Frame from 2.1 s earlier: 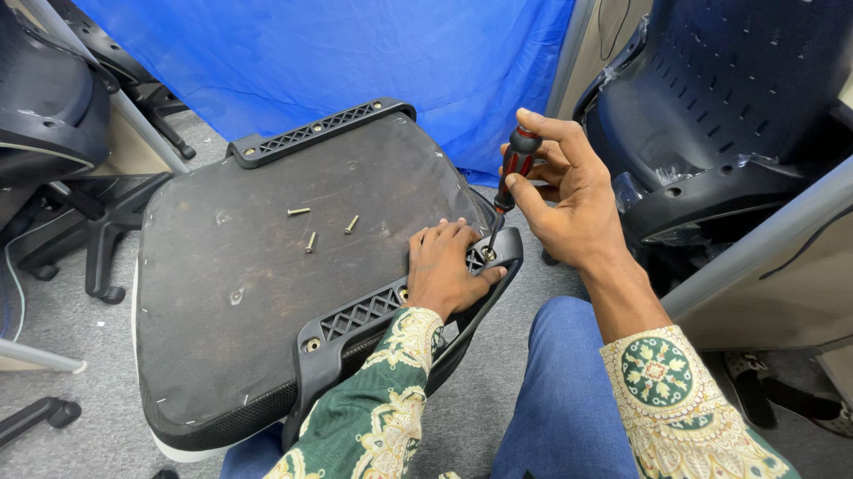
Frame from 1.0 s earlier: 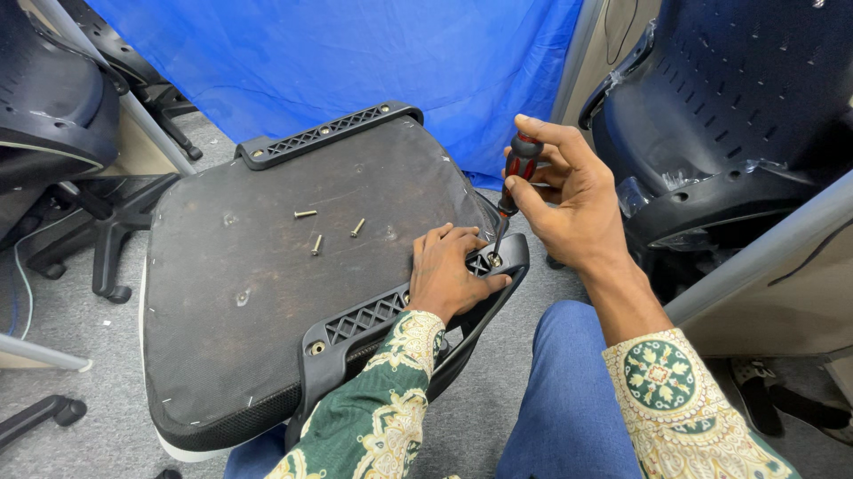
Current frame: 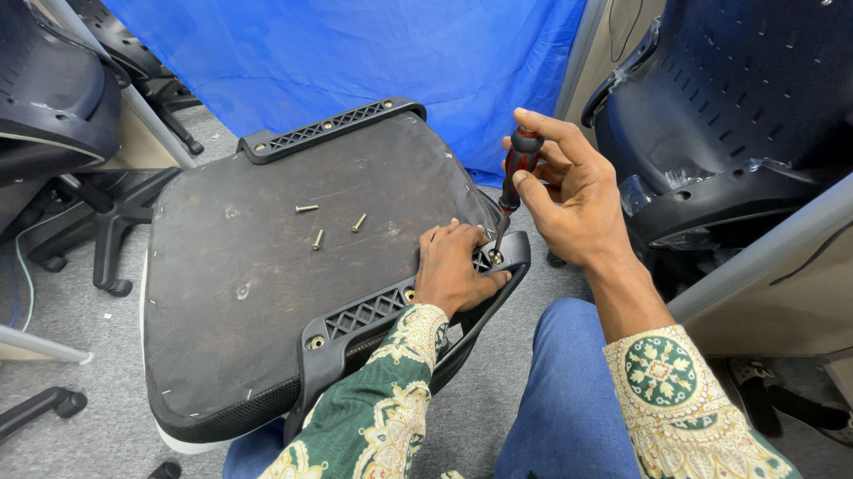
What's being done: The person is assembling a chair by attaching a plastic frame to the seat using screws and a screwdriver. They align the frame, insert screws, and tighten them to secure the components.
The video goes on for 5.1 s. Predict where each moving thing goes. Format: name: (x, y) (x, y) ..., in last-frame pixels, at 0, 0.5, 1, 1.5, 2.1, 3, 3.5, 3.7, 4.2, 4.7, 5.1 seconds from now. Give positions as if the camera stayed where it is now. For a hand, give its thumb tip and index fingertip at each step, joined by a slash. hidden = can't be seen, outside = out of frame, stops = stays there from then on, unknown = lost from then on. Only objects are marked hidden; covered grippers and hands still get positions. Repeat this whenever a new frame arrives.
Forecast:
right hand: (519, 178)/(518, 116) (516, 182)/(521, 118) (505, 179)/(511, 119) (512, 181)/(520, 118) (515, 182)/(516, 121) (514, 184)/(522, 123) (516, 189)/(532, 127) (528, 184)/(528, 117) (526, 189)/(534, 125) (533, 187)/(542, 120) (517, 186)/(542, 131)

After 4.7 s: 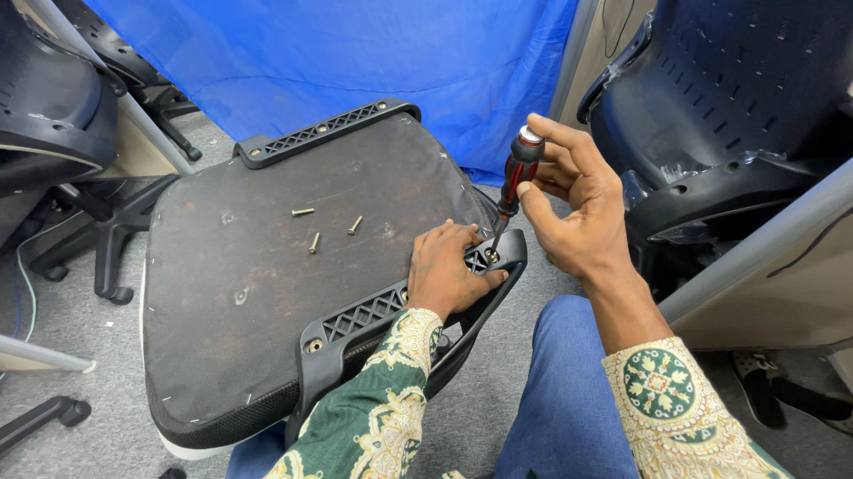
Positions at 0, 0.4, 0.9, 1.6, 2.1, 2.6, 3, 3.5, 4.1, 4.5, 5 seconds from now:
right hand: (525, 189)/(532, 122) (510, 188)/(533, 132) (512, 181)/(543, 133) (529, 172)/(551, 142) (510, 182)/(517, 126) (514, 181)/(519, 123) (498, 189)/(516, 132) (504, 184)/(528, 134) (509, 187)/(533, 129) (508, 188)/(520, 134) (513, 188)/(516, 129)

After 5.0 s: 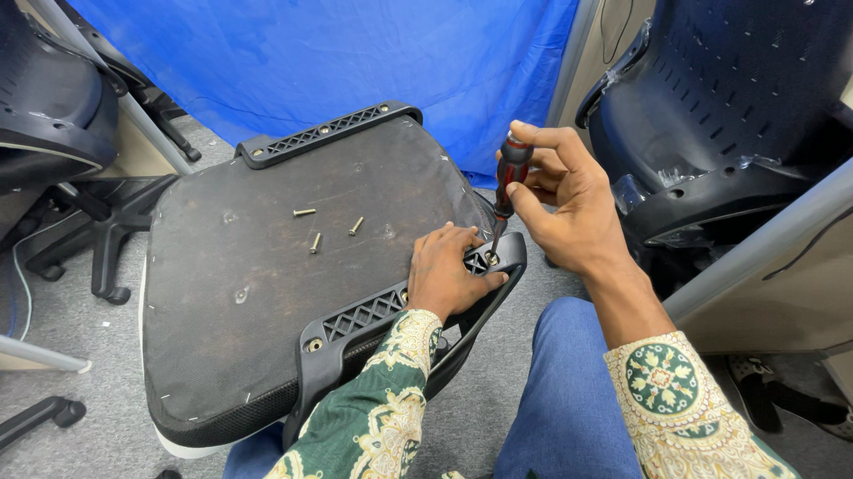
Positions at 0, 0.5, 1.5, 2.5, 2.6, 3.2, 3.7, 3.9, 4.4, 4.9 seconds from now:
right hand: (513, 191)/(516, 132) (518, 188)/(521, 127) (521, 194)/(524, 125) (504, 188)/(506, 122) (509, 187)/(508, 119) (498, 189)/(499, 125) (504, 195)/(506, 128) (509, 191)/(509, 133) (513, 187)/(523, 130) (478, 196)/(485, 144)

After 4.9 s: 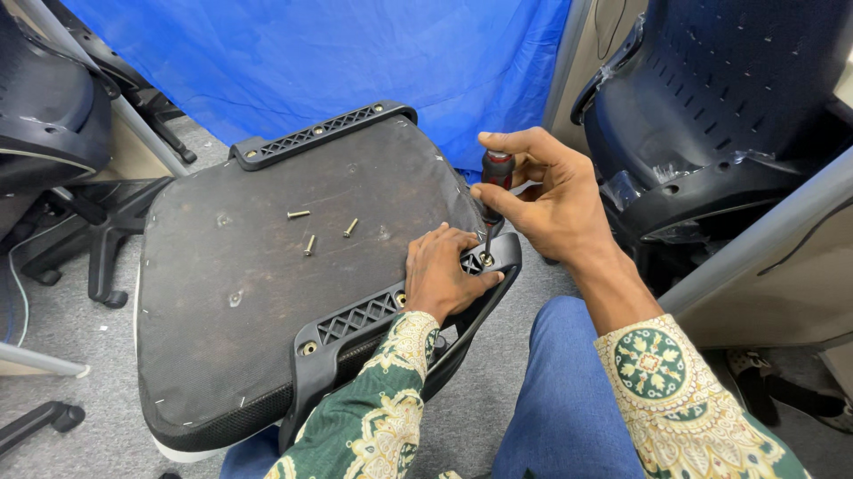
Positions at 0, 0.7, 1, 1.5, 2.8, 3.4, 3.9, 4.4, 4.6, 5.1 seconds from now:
red and black screwdriver: (494, 200) (510, 197) (500, 197) (511, 198) (494, 197) (519, 189) (493, 197) (493, 205) (501, 203) (502, 199)
left hand: (498, 278)/(475, 246) (498, 281)/(476, 247) (498, 280)/(477, 246) (497, 281)/(476, 247) (502, 280)/(479, 252) (503, 255)/(490, 233) (496, 239)/(495, 233) (497, 243)/(497, 237) (493, 245)/(500, 240) (488, 239)/(500, 236)
right hand: (475, 195)/(482, 143) (518, 192)/(524, 121) (499, 199)/(501, 131) (494, 190)/(515, 142) (475, 191)/(484, 147) (502, 172)/(529, 140) (489, 180)/(481, 140) (480, 199)/(482, 158) (481, 190)/(495, 153) (493, 184)/(493, 133)

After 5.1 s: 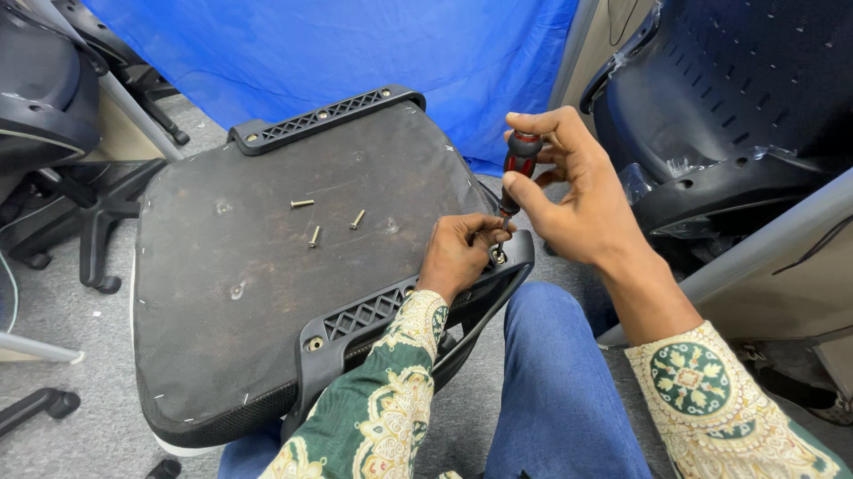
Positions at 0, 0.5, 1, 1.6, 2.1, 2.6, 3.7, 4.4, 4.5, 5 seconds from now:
left hand: (495, 231)/(508, 228) (521, 286)/(490, 226) (514, 278)/(494, 238) (514, 281)/(493, 240) (513, 280)/(492, 238) (515, 281)/(494, 238) (513, 280)/(494, 241) (520, 244)/(506, 233) (522, 243)/(505, 230) (513, 238)/(503, 237)
right hand: (507, 176)/(510, 120) (526, 177)/(527, 115) (521, 179)/(522, 116) (521, 178)/(521, 115) (522, 180)/(528, 117) (505, 179)/(526, 123) (487, 193)/(488, 143) (518, 163)/(546, 117) (515, 167)/(538, 118) (501, 184)/(488, 127)

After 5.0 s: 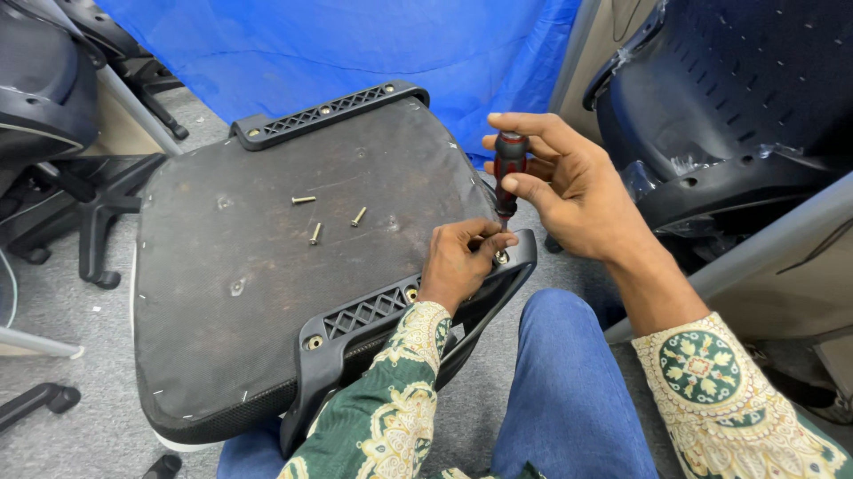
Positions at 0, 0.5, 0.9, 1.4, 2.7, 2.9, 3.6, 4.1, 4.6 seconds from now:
red and black screwdriver: (508, 188) (510, 198) (514, 199) (516, 199) (514, 193) (515, 194) (525, 196) (506, 196) (520, 201)
left hand: (516, 236)/(506, 235) (517, 242)/(506, 239) (516, 241)/(508, 236) (514, 241)/(509, 236) (507, 239)/(512, 232) (507, 238)/(511, 232) (511, 246)/(507, 237) (499, 238)/(503, 234) (487, 243)/(504, 240)
right hand: (505, 183)/(493, 124) (519, 183)/(503, 138) (528, 185)/(516, 145) (525, 193)/(520, 145) (509, 189)/(532, 150) (506, 191)/(527, 151) (504, 189)/(553, 158) (505, 190)/(494, 146) (503, 171)/(527, 147)

